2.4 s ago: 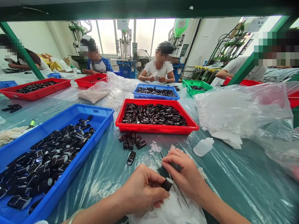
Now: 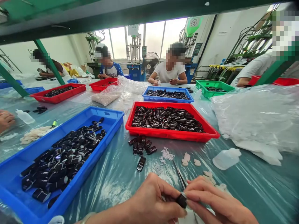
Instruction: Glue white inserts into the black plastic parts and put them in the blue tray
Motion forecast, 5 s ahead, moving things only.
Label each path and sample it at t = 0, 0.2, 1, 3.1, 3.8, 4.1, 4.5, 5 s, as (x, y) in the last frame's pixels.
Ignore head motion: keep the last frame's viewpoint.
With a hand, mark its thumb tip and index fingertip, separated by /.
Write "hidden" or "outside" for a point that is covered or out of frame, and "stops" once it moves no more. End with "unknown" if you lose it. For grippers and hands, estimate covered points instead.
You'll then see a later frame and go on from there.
black plastic part: (181, 200) (181, 200) (180, 193) (103, 148) hidden hidden hidden hidden
black plastic part: (141, 164) (141, 164) (141, 164) (141, 164) (141, 164) (141, 164) (144, 160) (184, 193)
left hand: (182, 212)/(186, 220) (181, 211)/(185, 219) (185, 207)/(190, 214) (102, 151)/(106, 152) (86, 152)/(89, 153) (124, 157)/(125, 160) (143, 165)/(145, 162) (192, 187)/(181, 185)

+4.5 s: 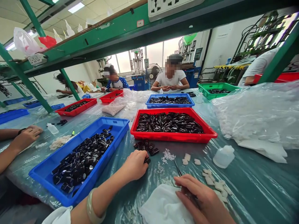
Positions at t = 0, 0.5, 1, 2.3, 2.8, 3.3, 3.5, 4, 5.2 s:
black plastic part: (147, 161) (178, 182) (177, 185) (177, 188) (180, 195) (181, 198) (181, 198) (180, 197) (182, 203)
translucent glue bottle: (224, 157) (224, 157) (224, 157) (211, 159) (197, 178) (197, 182) (197, 183) (197, 183) (197, 190)
left hand: (146, 164)/(149, 162) (183, 176)/(176, 177) (176, 173)/(184, 187) (183, 191)/(182, 192) (185, 201)/(188, 201) (186, 204)/(188, 209) (187, 201)/(190, 208) (187, 201)/(190, 208) (186, 206)/(191, 213)
right hand: (180, 188)/(171, 182) (181, 192)/(176, 168) (179, 196)/(175, 172) (207, 161)/(203, 149) (209, 172)/(189, 166) (203, 174)/(186, 171) (204, 174)/(186, 171) (204, 174)/(187, 172) (203, 183)/(187, 178)

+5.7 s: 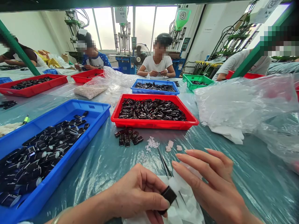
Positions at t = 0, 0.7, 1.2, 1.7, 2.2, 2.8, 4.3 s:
black plastic part: (168, 198) (168, 199) (167, 198) (168, 196) (162, 178) (157, 180) (162, 178)
translucent glue bottle: (185, 181) (183, 178) (185, 182) (183, 172) (204, 140) (202, 141) (202, 141)
left hand: (172, 206)/(175, 209) (171, 206)/(176, 207) (172, 205)/(175, 209) (173, 204)/(176, 206) (170, 189)/(170, 182) (167, 189)/(170, 182) (167, 179)/(170, 180)
right hand: (190, 170)/(174, 167) (192, 165)/(176, 168) (191, 170)/(175, 171) (193, 162)/(176, 160) (192, 139)/(197, 138) (204, 136)/(220, 126) (174, 167)/(167, 161)

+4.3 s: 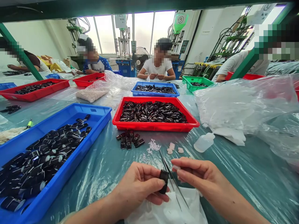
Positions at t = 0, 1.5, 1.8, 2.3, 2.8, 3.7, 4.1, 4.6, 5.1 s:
black plastic part: (164, 181) (165, 187) (164, 189) (140, 150) (143, 155) (154, 168) (162, 181) stops
small white insert: (176, 168) (166, 176) hidden hidden hidden (162, 161) (164, 174) stops
left hand: (169, 182)/(172, 183) (173, 188)/(179, 195) (173, 190)/(177, 200) (146, 146)/(146, 149) (143, 145)/(148, 154) (159, 169)/(161, 170) (168, 190)/(171, 191) (167, 188)/(171, 187) (165, 188)/(169, 191)
right hand: (175, 170)/(168, 164) (169, 181)/(163, 178) (171, 184)/(161, 179) (167, 172)/(158, 171) (151, 163)/(145, 167) (162, 160)/(163, 163) (166, 173)/(165, 177) (168, 178)/(161, 172) (168, 175)/(164, 176)

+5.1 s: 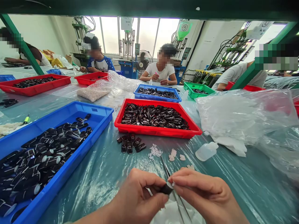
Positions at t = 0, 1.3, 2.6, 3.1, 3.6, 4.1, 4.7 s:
black plastic part: (166, 189) (163, 191) (161, 188) (161, 188) (162, 187) (163, 189) (136, 160)
small white insert: (170, 185) (170, 188) hidden (167, 184) (165, 179) (164, 174) (139, 158)
left hand: (171, 200)/(174, 202) (169, 198)/(174, 201) (160, 195)/(161, 206) (159, 198)/(163, 208) (162, 196)/(168, 203) (165, 172)/(170, 193) (131, 165)/(135, 169)

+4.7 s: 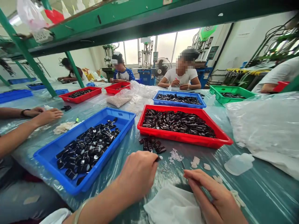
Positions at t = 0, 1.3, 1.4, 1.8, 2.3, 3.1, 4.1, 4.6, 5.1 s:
black plastic part: hidden hidden hidden hidden (185, 166) (188, 177) (183, 176) (193, 191) (196, 200)
translucent glue bottle: (239, 164) (239, 164) (239, 164) (239, 164) (239, 164) (239, 164) (240, 164) (225, 170) (218, 183)
small bunch of black plastic parts: (152, 145) (149, 154) (150, 156) (144, 156) stops
left hand: (154, 161)/(157, 166) (157, 160)/(158, 153) (155, 163)/(157, 155) (152, 163)/(155, 167) (187, 168)/(184, 177) (189, 181)/(194, 192) (187, 175)/(188, 189) (197, 195)/(199, 209) (199, 204)/(203, 221)
right hand: (191, 182)/(183, 174) (187, 187)/(180, 193) (186, 186)/(179, 193) (186, 187)/(179, 193) (197, 184)/(194, 158) (190, 187)/(190, 167) (231, 162)/(239, 151) (226, 168)/(216, 153) (235, 180)/(207, 166)

